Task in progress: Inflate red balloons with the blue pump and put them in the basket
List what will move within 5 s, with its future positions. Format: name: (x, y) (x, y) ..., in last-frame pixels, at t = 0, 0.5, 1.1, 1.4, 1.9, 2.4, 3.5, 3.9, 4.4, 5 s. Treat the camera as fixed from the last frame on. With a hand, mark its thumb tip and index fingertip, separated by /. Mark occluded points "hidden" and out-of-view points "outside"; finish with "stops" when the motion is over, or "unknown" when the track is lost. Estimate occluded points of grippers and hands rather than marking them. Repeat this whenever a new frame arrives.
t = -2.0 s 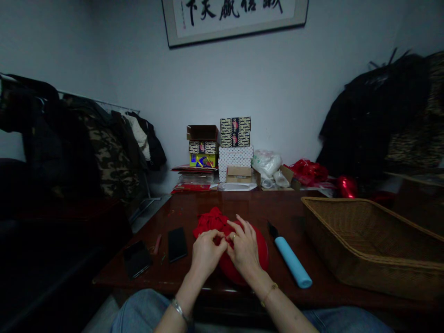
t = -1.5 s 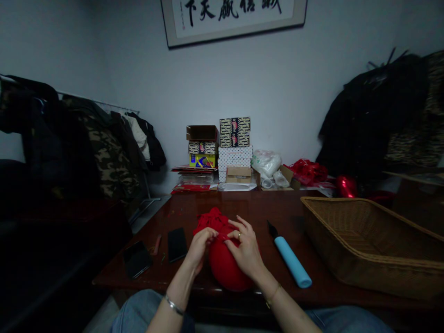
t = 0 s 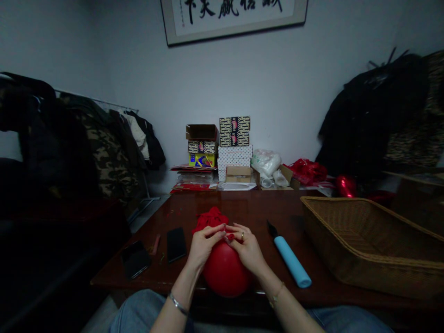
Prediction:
red balloon: (226, 268) (227, 271) (227, 275) (230, 275) (231, 279) (240, 267) (299, 208) (321, 201) (356, 192) (392, 197)
left hand: (224, 232)/(224, 225) (220, 232)/(218, 233) (226, 234)/(227, 227) (224, 229)/(227, 228) (226, 227)/(229, 228) (238, 224)/(242, 220) (279, 206)/(279, 201) (300, 203)/(302, 200) (328, 194)/(331, 190) (358, 204)/(370, 205)
right hand: (227, 238)/(224, 239) (228, 236)/(224, 237) (225, 237)/(220, 237) (224, 237)/(224, 238) (225, 239)/(226, 234) (237, 233)/(236, 230) (279, 220)/(292, 199) (298, 215)/(313, 194) (323, 207)/(346, 184) (355, 213)/(378, 190)

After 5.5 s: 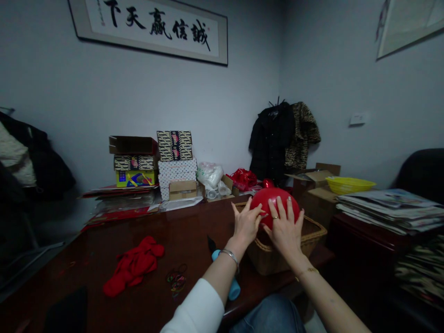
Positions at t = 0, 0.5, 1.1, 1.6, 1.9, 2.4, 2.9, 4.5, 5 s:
red balloon: (274, 209) (269, 223) (242, 241) stops
blue hand pump: (229, 278) (229, 278) (229, 278) (229, 278) (229, 278) (229, 278) (220, 268) (220, 269) (208, 307)
left hand: (262, 216)/(268, 215) (262, 218)/(260, 211) (237, 222)/(234, 214) (208, 235)/(204, 224) (187, 245)/(184, 235) (152, 270)/(147, 257) (142, 274)/(145, 266) (142, 319)/(151, 297) (146, 314)/(149, 306)
right hand: (265, 222)/(271, 202) (267, 227)/(270, 207) (250, 226)/(256, 209) (219, 237)/(223, 220) (205, 251)/(209, 232) (207, 266)/(211, 247) (215, 272)/(213, 255) (214, 272)/(212, 255) (209, 314)/(192, 294)

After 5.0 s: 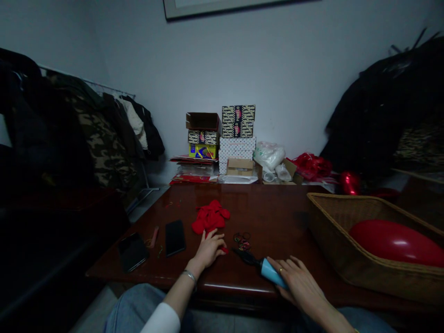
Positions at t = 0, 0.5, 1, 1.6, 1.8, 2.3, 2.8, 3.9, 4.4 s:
red balloon: (223, 249) (224, 250) (224, 252) (223, 253) (224, 252) (223, 248) (223, 246) (222, 235) (218, 232)
blue hand pump: (278, 276) (273, 274) (269, 273) (268, 272) (268, 272) (267, 270) (266, 269) (264, 262) (257, 262)
left hand: (225, 254)/(225, 250) (224, 255)/(227, 249) (227, 259)/(229, 252) (231, 261)/(232, 253) (231, 259)/(233, 253) (230, 257)/(232, 247) (231, 257)/(231, 246) (213, 227)/(212, 231) (227, 230)/(229, 229)
right hand: (284, 283)/(267, 259) (280, 282)/(262, 259) (276, 282)/(258, 258) (275, 280)/(255, 256) (275, 279)/(256, 256) (274, 276)/(255, 253) (274, 276)/(255, 253) (267, 266)/(256, 244) (260, 266)/(251, 243)

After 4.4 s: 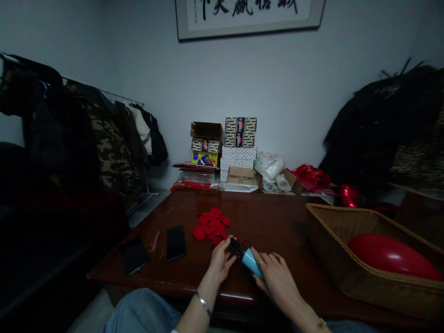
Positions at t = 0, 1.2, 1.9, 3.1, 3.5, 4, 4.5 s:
red balloon: (220, 238) (215, 219) (203, 215) (198, 217) (199, 214) (211, 217) (203, 216)
blue hand pump: (257, 267) (245, 268) (256, 287) (254, 283) (255, 285) (245, 266) (249, 277)
left hand: (228, 236)/(230, 235) (220, 221)/(224, 229) (210, 213)/(215, 220) (208, 217)/(210, 223) (208, 216)/(212, 221) (219, 221)/(222, 229) (211, 219)/(214, 224)
right hand: (260, 272)/(251, 250) (249, 279)/(245, 250) (263, 300)/(254, 266) (261, 295)/(249, 264) (263, 297)/(252, 266) (253, 277)/(243, 251) (258, 291)/(248, 261)

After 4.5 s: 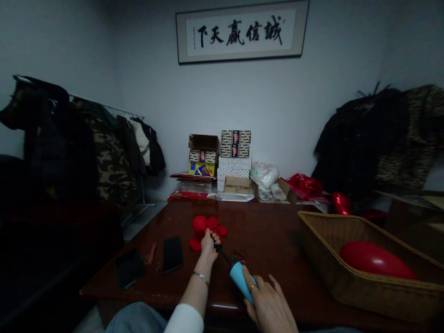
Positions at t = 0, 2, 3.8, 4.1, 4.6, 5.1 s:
blue hand pump: (245, 284) (247, 284) (246, 282) (239, 270) (245, 285) (250, 289)
right hand: (254, 298)/(243, 268) (255, 297)/(245, 267) (252, 294)/(241, 265) (245, 282)/(236, 256) (251, 299)/(241, 269) (255, 302)/(244, 272)

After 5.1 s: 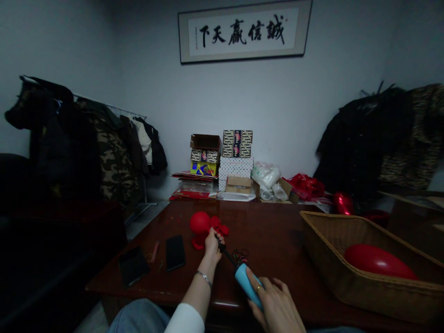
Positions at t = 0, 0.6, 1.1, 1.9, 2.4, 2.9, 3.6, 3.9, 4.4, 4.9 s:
blue hand pump: (252, 287) (240, 275) (254, 297) (238, 276) (252, 300) (245, 283) (248, 293) (254, 299) (241, 276) (247, 294)
left hand: (212, 225)/(215, 233) (217, 229)/(219, 238) (206, 225)/(208, 231) (218, 234)/(220, 240) (208, 227)/(209, 234) (219, 232)/(221, 240) (212, 229)/(214, 236) (210, 226)/(212, 234) (221, 234)/(223, 241) (211, 230)/(214, 237)
right hand: (257, 300)/(246, 271) (247, 287)/(238, 261) (262, 311)/(249, 278) (244, 289)/(237, 261) (260, 318)/(248, 283) (251, 295)/(242, 267) (255, 309)/(244, 277) (261, 317)/(249, 282) (248, 289)/(241, 263) (254, 309)/(243, 277)

